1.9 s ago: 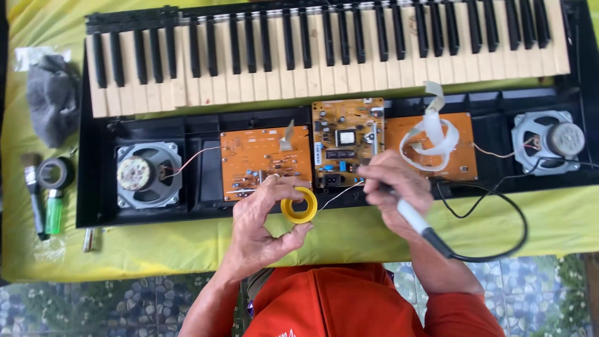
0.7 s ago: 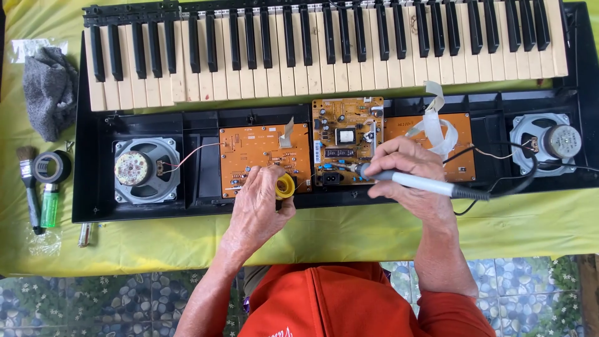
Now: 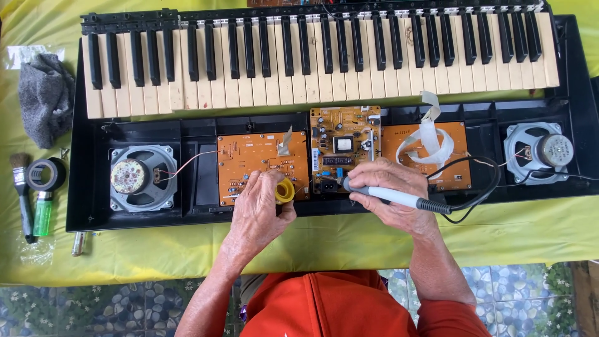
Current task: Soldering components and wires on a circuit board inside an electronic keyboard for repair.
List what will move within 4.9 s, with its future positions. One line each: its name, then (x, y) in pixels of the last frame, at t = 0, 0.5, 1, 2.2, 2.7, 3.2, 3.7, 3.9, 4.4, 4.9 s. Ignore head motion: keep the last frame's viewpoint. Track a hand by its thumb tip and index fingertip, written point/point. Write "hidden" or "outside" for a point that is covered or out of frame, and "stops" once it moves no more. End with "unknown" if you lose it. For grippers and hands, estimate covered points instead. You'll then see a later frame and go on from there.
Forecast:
white and grey soldering iron: (390, 196) (380, 200) (374, 204) (372, 207) (370, 207) (378, 207) (372, 205) (374, 198) (377, 192) (378, 199)
right hand: (348, 193)/(350, 185) (347, 193)/(347, 188) (342, 196)/(339, 192) (339, 197)/(336, 194) (337, 198)/(335, 195) (343, 199)/(341, 194) (340, 197)/(337, 192) (340, 193)/(338, 188) (342, 188)/(343, 183) (344, 189)/(345, 187)

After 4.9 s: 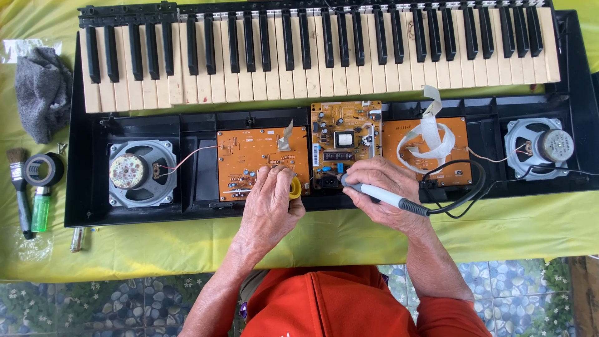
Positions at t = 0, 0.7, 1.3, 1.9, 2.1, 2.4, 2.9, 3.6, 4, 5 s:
yellow solder wire spool: (295, 188) (303, 187) (307, 188) (307, 187) (306, 187) (305, 187) (312, 189) (312, 186) (309, 188) (327, 180)
white and grey soldering iron: (380, 194) (388, 192) (384, 191) (385, 191) (385, 191) (402, 189) (394, 191) (396, 182) (421, 179) (423, 183)
left hand: (288, 198)/(291, 178) (294, 196)/(299, 177) (297, 195)/(301, 175) (298, 196)/(302, 176) (299, 195)/(302, 176) (297, 197)/(301, 177) (303, 198)/(310, 176) (310, 198)/(312, 169) (312, 201)/(309, 173) (329, 190)/(330, 156)
right hand: (346, 184)/(347, 181) (353, 180)/(356, 179) (351, 182)/(353, 180) (352, 182)/(353, 180) (351, 181)/(353, 179) (366, 178)/(368, 174) (359, 181)/(362, 179) (375, 178)/(377, 158) (385, 173)/(382, 165) (390, 171)/(392, 170)

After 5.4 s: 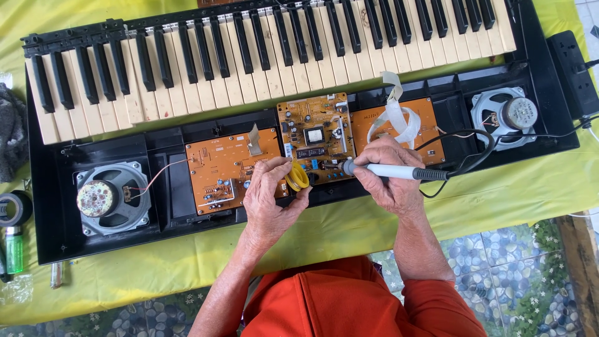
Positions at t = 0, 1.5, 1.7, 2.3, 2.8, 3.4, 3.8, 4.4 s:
yellow solder wire spool: (297, 176) (298, 176) (298, 175) (283, 173) (283, 171) (293, 174) (297, 180) (302, 187)
white and grey soldering iron: (389, 170) (386, 175) (383, 175) (424, 172) (382, 184) (378, 186) (380, 185) (378, 193)
left hand: (305, 185)/(292, 164) (308, 184)/(293, 163) (307, 184)/(293, 163) (291, 186)/(269, 161) (285, 181)/(270, 157) (283, 179)/(286, 156) (281, 184)/(295, 172) (285, 187)/(303, 180)
right hand: (355, 163)/(357, 162) (352, 169)/(354, 167) (349, 168)/(354, 168) (393, 162)/(382, 164) (345, 175)/(343, 165) (344, 167)/(347, 169) (346, 167)/(350, 170) (339, 177)/(345, 179)

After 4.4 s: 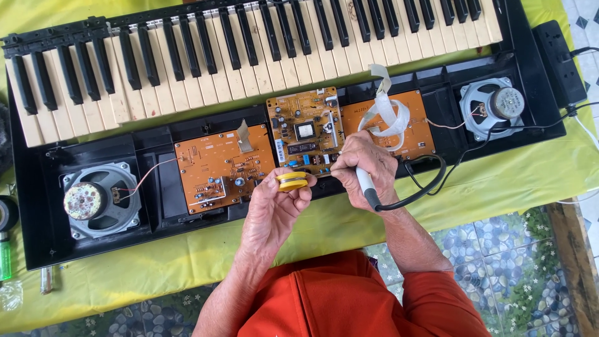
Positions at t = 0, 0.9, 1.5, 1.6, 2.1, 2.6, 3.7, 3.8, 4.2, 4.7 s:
white and grey soldering iron: (366, 183) (374, 179) (374, 189) (373, 186) (415, 178) (415, 172) (434, 187) (428, 183) (380, 182) (382, 185)
left hand: (274, 181)/(293, 174) (292, 191)/(307, 170) (284, 184)/(302, 169) (281, 186)/(291, 164) (298, 194)/(278, 168) (304, 198)/(295, 170) (310, 191)/(293, 165) (305, 192)/(290, 166) (296, 195)/(289, 169) (299, 194)/(291, 169)
right hand: (327, 168)/(334, 171) (335, 165)/(341, 167) (333, 176)/(337, 175) (337, 175)/(337, 172) (378, 184)/(374, 168) (378, 173)/(382, 160) (395, 178)/(392, 172) (391, 173)/(388, 170) (345, 175)/(345, 168) (347, 170)/(348, 172)

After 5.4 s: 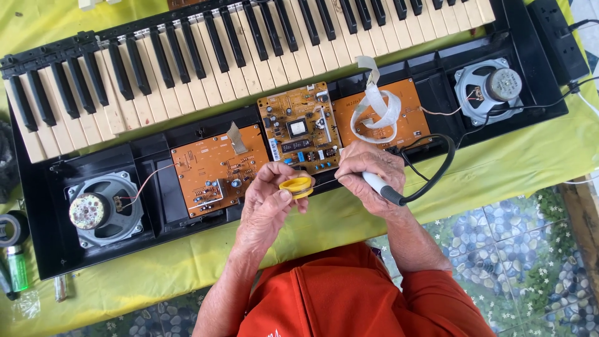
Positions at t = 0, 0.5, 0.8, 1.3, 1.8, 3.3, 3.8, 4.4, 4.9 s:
yellow solder wire spool: (298, 186) (278, 177) (282, 180) (284, 177) (282, 179) (284, 197) (274, 183) (286, 182) (285, 182)
white and grey soldering iron: (377, 183) (428, 157) (375, 161) (385, 168) (368, 179) (375, 209) (423, 198) (383, 176) (367, 179)
left hand: (286, 193)/(290, 172) (288, 189)/(269, 167) (291, 192)/(273, 171) (292, 189)/(276, 167) (291, 190)/(276, 170) (287, 208)/(275, 185) (284, 195)/(262, 176) (291, 193)/(280, 176) (292, 193)/(280, 174)
right hand: (336, 173)/(339, 177) (391, 161)/(386, 158) (346, 160)/(343, 161) (346, 172)/(348, 159) (328, 178)/(330, 166) (328, 185)/(329, 185) (375, 190)/(367, 169) (344, 179)/(344, 164) (330, 176)/(332, 166)

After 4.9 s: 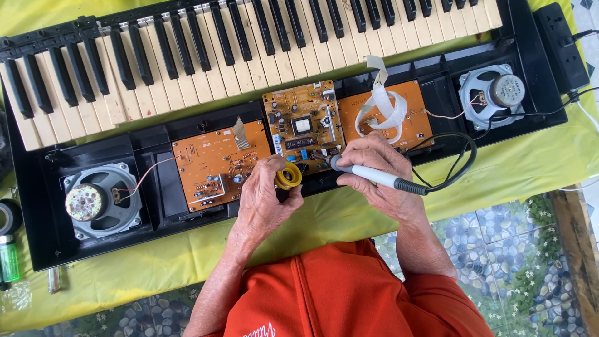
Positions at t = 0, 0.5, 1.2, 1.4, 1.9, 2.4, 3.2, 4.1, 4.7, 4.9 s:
white and grey soldering iron: (374, 175) (366, 177) (373, 175) (376, 173) (377, 170) (359, 174) (371, 168) (368, 177) (365, 176) (362, 175)
left hand: (294, 187)/(284, 167) (295, 186)/(283, 165) (294, 186)/(281, 164) (293, 186)/(280, 163) (292, 184)/(278, 161) (291, 182)/(276, 159) stops

